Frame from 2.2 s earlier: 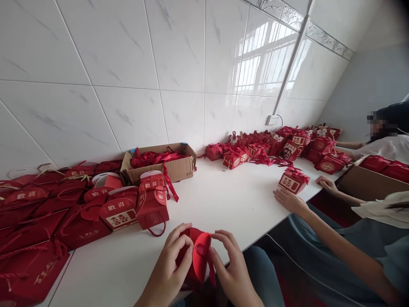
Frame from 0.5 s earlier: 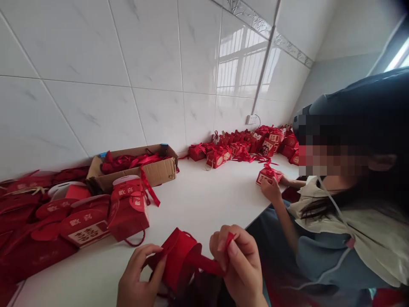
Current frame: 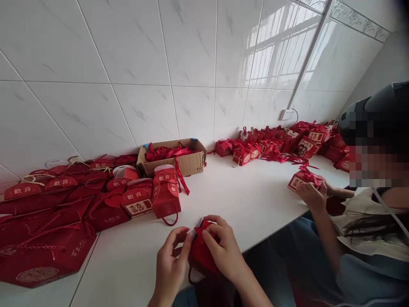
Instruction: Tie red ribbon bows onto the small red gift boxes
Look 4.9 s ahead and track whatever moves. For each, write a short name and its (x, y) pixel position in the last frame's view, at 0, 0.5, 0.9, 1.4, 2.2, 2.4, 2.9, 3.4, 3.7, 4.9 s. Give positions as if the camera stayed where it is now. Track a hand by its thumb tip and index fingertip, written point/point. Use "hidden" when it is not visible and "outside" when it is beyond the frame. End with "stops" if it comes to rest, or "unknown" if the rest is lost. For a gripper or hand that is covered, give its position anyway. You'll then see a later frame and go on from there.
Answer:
red satin ribbon: (201, 230) (198, 231) (196, 233) (197, 234) (189, 244) (214, 243) (211, 244) (201, 241) (197, 239) (209, 239)
left hand: (192, 235)/(189, 232) (194, 235)/(192, 235) (196, 233)/(194, 239) (198, 230)/(195, 238) (159, 238)/(157, 236) (191, 236)/(191, 236) (192, 240)/(181, 253) (184, 252)/(186, 257) (184, 254)/(188, 246) (160, 207)/(165, 196)
right hand: (204, 230)/(202, 243) (200, 235)/(196, 242) (199, 237)/(195, 244) (199, 238)/(195, 245) (238, 244)/(232, 240) (232, 247)/(230, 248) (231, 240)/(241, 255) (244, 241)/(241, 257) (235, 252)/(224, 259) (259, 204)/(253, 201)

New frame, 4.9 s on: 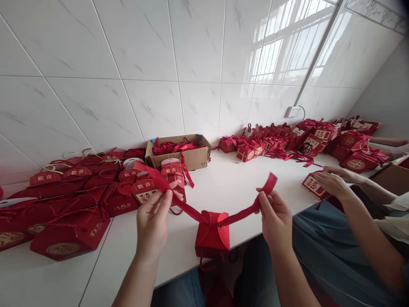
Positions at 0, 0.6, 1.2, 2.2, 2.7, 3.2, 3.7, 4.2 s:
red satin ribbon: (214, 222) (216, 214) (216, 215) (215, 195) (211, 225) (213, 229) stops
left hand: (171, 192)/(174, 183) (209, 184)/(211, 176) (211, 187)/(211, 184) (194, 195)/(192, 188) (179, 221)/(179, 217) (206, 227)/(196, 232) (205, 228)/(194, 232) (210, 234)/(198, 237)
right hand: (261, 194)/(255, 192) (236, 183)/(228, 185) (233, 178)/(227, 179) (245, 196)/(235, 193) (252, 221)/(252, 212) (226, 224)/(234, 241) (234, 238)/(237, 243) (218, 226)/(213, 224)

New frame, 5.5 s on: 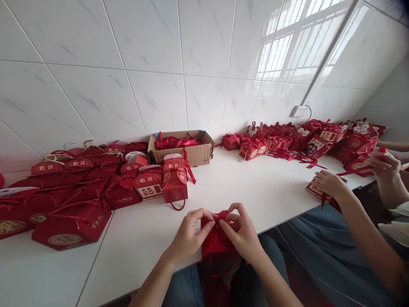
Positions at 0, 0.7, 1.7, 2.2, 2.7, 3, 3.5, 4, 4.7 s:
small red gift box: (217, 239) (217, 239) (216, 237) (216, 238) (217, 237) (217, 237) (217, 235) (218, 235) (218, 225)
red satin ribbon: (217, 218) (218, 219) (221, 227) (219, 225) (219, 226) (219, 227) (221, 223) (222, 224) (219, 214)
left hand: (214, 221)/(213, 223) (213, 223)/(215, 227) (213, 226)/(216, 228) (211, 224)/(214, 226) (215, 224)/(214, 228) (215, 223)/(210, 228) (214, 219)/(206, 226) (219, 221)/(204, 225) (221, 211)/(207, 209)
right hand: (221, 219)/(227, 216) (220, 225)/(217, 230) (235, 232)/(230, 227) (227, 218)/(218, 216) (234, 226)/(213, 233) (232, 226)/(213, 234) (232, 219)/(226, 224) (232, 210)/(236, 214) (227, 212)/(232, 215)

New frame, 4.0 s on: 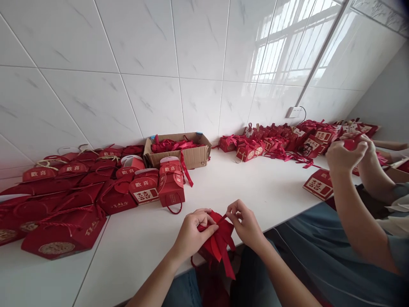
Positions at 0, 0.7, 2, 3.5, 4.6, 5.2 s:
small red gift box: (215, 239) (211, 229) (216, 230) (253, 154) stops
red satin ribbon: (219, 227) (214, 218) (221, 220) (253, 150) stops
small red gift box with gold lettering: (171, 184) (171, 184) (171, 184) (179, 178) (207, 167) (210, 165)
red satin ribbon: (186, 171) (186, 171) (186, 171) (187, 170) (245, 135) (252, 162)
left hand: (216, 224)/(200, 229) (217, 214)/(203, 213) (223, 212)/(207, 214) (181, 187)/(171, 181) (213, 163)/(203, 167) (208, 156)/(204, 153)
right hand: (228, 212)/(233, 217) (224, 215)/(228, 218) (233, 206)/(236, 214) (200, 192)/(189, 185) (272, 134)/(278, 136) (243, 137)/(244, 138)

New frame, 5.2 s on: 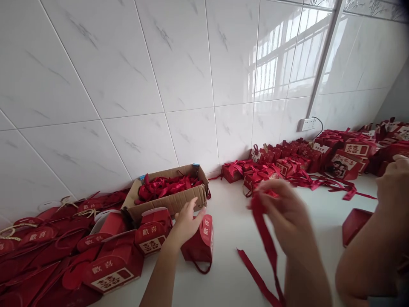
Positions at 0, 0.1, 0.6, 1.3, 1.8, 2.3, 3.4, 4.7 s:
red satin ribbon: (268, 247) (244, 243) (218, 264) (226, 275) (218, 276) (213, 250) (220, 261) (217, 256)
left hand: (203, 207)/(200, 199) (205, 206)/(204, 201) (215, 220)/(209, 210) (215, 216)/(216, 224) (205, 206)/(203, 208) (197, 232)/(199, 214) (200, 225)/(209, 221) (197, 211)/(198, 215)
right hand: (246, 194)/(248, 192) (229, 197)/(232, 196) (217, 200)/(220, 197) (214, 225)/(215, 212) (206, 205)/(202, 209) (225, 194)/(225, 185) (215, 225)/(211, 213) (203, 213)/(201, 215)

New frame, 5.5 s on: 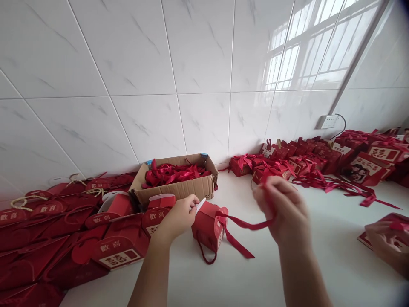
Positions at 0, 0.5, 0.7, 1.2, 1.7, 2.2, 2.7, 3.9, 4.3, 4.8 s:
red satin ribbon: (243, 224) (235, 239) (235, 240) (235, 236) (233, 236) (233, 236) (234, 236) (231, 226) (232, 219) (225, 223)
left hand: (198, 206)/(201, 208) (198, 206)/(206, 206) (199, 207)/(206, 207) (198, 210)/(204, 208) (198, 209)/(204, 210) (199, 212)/(205, 203) (202, 213)/(209, 208) (197, 212)/(199, 204) (197, 214)/(196, 217) (196, 214)/(196, 215)
right hand: (262, 188)/(258, 193) (213, 211)/(215, 219) (213, 211)/(216, 218) (211, 210)/(216, 217) (210, 209)/(214, 217) (210, 210)/(208, 215) (210, 211)/(209, 215) (231, 231)/(234, 229) (243, 223)/(242, 221) (229, 224)/(230, 220)

